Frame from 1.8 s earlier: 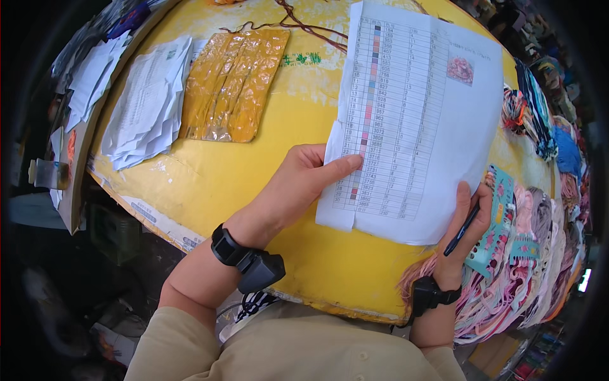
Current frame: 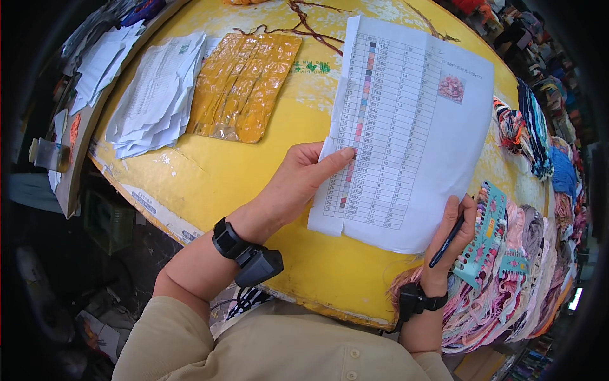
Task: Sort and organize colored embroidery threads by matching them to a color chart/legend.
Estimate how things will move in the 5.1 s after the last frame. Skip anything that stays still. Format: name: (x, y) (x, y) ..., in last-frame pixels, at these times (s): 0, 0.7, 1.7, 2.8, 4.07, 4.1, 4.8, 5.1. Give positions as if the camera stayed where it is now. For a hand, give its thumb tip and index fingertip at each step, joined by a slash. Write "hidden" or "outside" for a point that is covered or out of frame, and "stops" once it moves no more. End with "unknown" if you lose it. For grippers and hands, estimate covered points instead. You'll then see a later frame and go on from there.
printed color chart sheet: (402, 135) (400, 136) (368, 158) (349, 154) stops
teal organizer card with threads: (481, 234) (481, 234) (489, 240) (515, 271) (453, 189) (452, 190) (467, 199) (471, 203)
black pen: (447, 240) (446, 240) (480, 276) (518, 323) (490, 267) stops
left hand: (348, 156)/(360, 156) (348, 155)/(361, 157) (331, 147)/(329, 144) (454, 284)/(458, 279) (449, 249)/(448, 249) (447, 251)/(447, 250) (449, 239)/(451, 246) (451, 245)/(451, 251)
right hand: (453, 197)/(453, 196) (452, 198)/(451, 197) (490, 252)/(494, 247) (533, 284)/(535, 277) (470, 252)/(463, 259) (470, 252)/(463, 259) (474, 250)/(471, 261) (473, 252)/(469, 263)

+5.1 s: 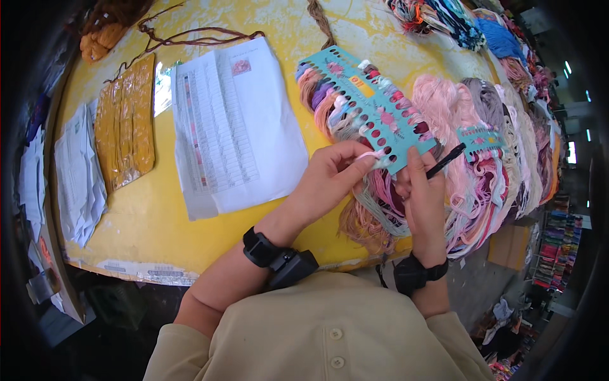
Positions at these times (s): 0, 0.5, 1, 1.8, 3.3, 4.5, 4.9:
teal organizer card with threads: (371, 103) (395, 149) (433, 113) (404, 124) (399, 123) (398, 111) (395, 114)
black pen: (445, 161) (448, 132) (482, 157) hidden (500, 166) (493, 170) (491, 166)
left hand: (372, 157)/(380, 162) (382, 206)/(385, 202) (355, 128)/(369, 127) (363, 138)/(382, 146) (318, 112)/(325, 128) (313, 123)/(325, 116) (318, 120)/(326, 120)
right hand: (410, 151)/(411, 165) (424, 140)/(419, 152) (458, 141)/(450, 145) (468, 166)/(454, 164) (477, 152)/(472, 148) (466, 153)/(463, 154) (463, 150)/(461, 150)

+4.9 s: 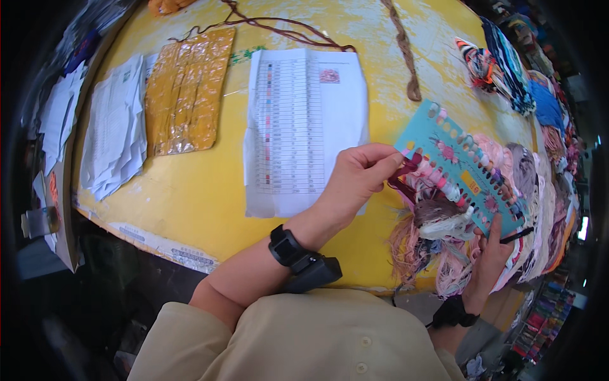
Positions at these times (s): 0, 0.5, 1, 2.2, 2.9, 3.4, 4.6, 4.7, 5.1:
teal organizer card with threads: (459, 171) (467, 169) (468, 170) (454, 169) (469, 166) (463, 160) (455, 187) stops
black pen: (517, 235) (519, 238) (518, 240) (515, 237) (528, 240) (523, 238) stops
left hand: (400, 159)/(404, 160) (403, 159)/(414, 158) (408, 176)/(407, 152) (378, 140)/(386, 168) (404, 152)/(411, 162) (398, 147)/(407, 152) (396, 155)/(402, 143) (402, 160)/(409, 144) (399, 161)/(399, 121)
right hand: (499, 216)/(497, 215) (505, 219)/(501, 217) (506, 219)/(501, 217) (498, 217)/(495, 216) (513, 229)/(504, 226) (503, 216)/(500, 214) stops

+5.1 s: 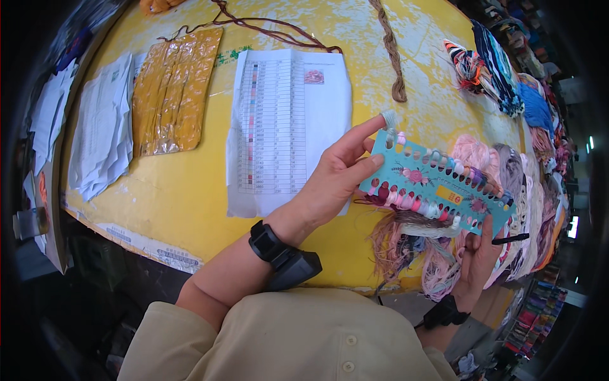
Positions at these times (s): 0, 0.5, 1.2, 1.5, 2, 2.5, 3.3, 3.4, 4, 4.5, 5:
teal organizer card with threads: (436, 187) (437, 184) (453, 173) (455, 169) (453, 168) (444, 149) (435, 154) (438, 157) (440, 155) (443, 157) (444, 158)
black pen: (510, 239) (511, 236) (516, 232) (515, 235) (515, 242) (507, 221) (505, 222) (506, 226) (506, 228) stops
left hand: (382, 160)/(382, 121) (385, 161)/(378, 119) (392, 161)/(392, 132) (394, 165)/(394, 166) (386, 157)/(392, 161) (362, 143)/(376, 136) (371, 142)/(379, 150) (372, 147)/(381, 147) (374, 149)/(380, 148) (391, 164)/(393, 165) (388, 156)/(394, 162)
right hand: (489, 218)/(490, 212) (493, 214)/(489, 213) (495, 213)/(482, 226) (496, 213)/(484, 220) (493, 222)/(483, 236) (483, 201)/(480, 212) (479, 208)/(474, 221) (480, 210)/(475, 220) (478, 209)/(474, 218) (481, 208)/(477, 221) (483, 210)/(480, 221)

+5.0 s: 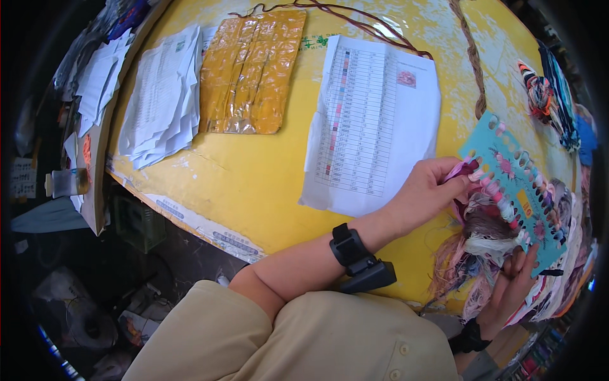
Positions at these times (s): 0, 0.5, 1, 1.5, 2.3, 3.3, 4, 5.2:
teal organizer card with threads: (516, 189) (514, 188) (509, 187) (507, 186) (506, 184) (504, 179) (498, 182) (501, 175)
black pen: (551, 272) (554, 272) (550, 266) (550, 265) (549, 261) (547, 261) (543, 258) (549, 269)
left hand: (472, 178)/(475, 185) (474, 178)/(473, 183) (472, 193)/(473, 190) (467, 181)/(468, 181) (474, 188)/(475, 189) (474, 199)/(477, 192) (478, 204)/(476, 201) (476, 185)/(477, 183)
right hand: (535, 247)/(530, 257) (534, 248)/(529, 247) (529, 243)/(527, 243) (529, 242)/(527, 240) (529, 241)/(525, 241) (526, 239)/(520, 246) (522, 238)/(518, 244) (530, 246)/(521, 248)

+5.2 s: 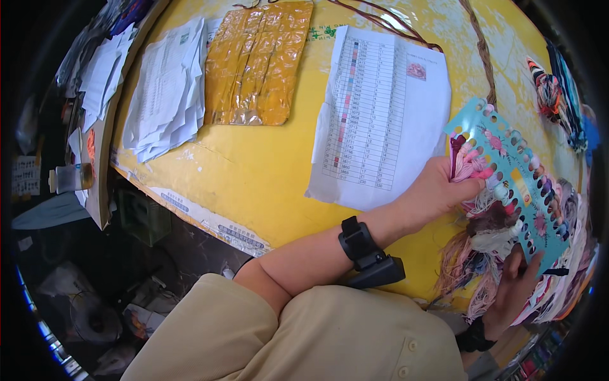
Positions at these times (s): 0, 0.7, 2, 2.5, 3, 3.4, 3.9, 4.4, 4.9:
teal organizer card with threads: (512, 173) (521, 175) (512, 172) (505, 171) (503, 169) (507, 173) (502, 172) stops
black pen: (555, 271) (548, 266) (548, 274) (542, 267) stops
left hand: (488, 182)/(489, 181) (477, 180)/(478, 137) (487, 189)/(489, 199) (484, 187)/(486, 196) (485, 203)/(490, 195) (480, 198)/(482, 197) (489, 209)/(491, 205) (489, 196)/(489, 201) (491, 192)/(495, 190)
right hand: (538, 248)/(529, 248) (534, 241)/(529, 242) (531, 253)/(524, 250) (523, 245)/(520, 242) (517, 241)/(516, 237) (523, 242)/(519, 236) (518, 242)/(516, 243) (519, 243)/(515, 243) (515, 245)/(515, 238)

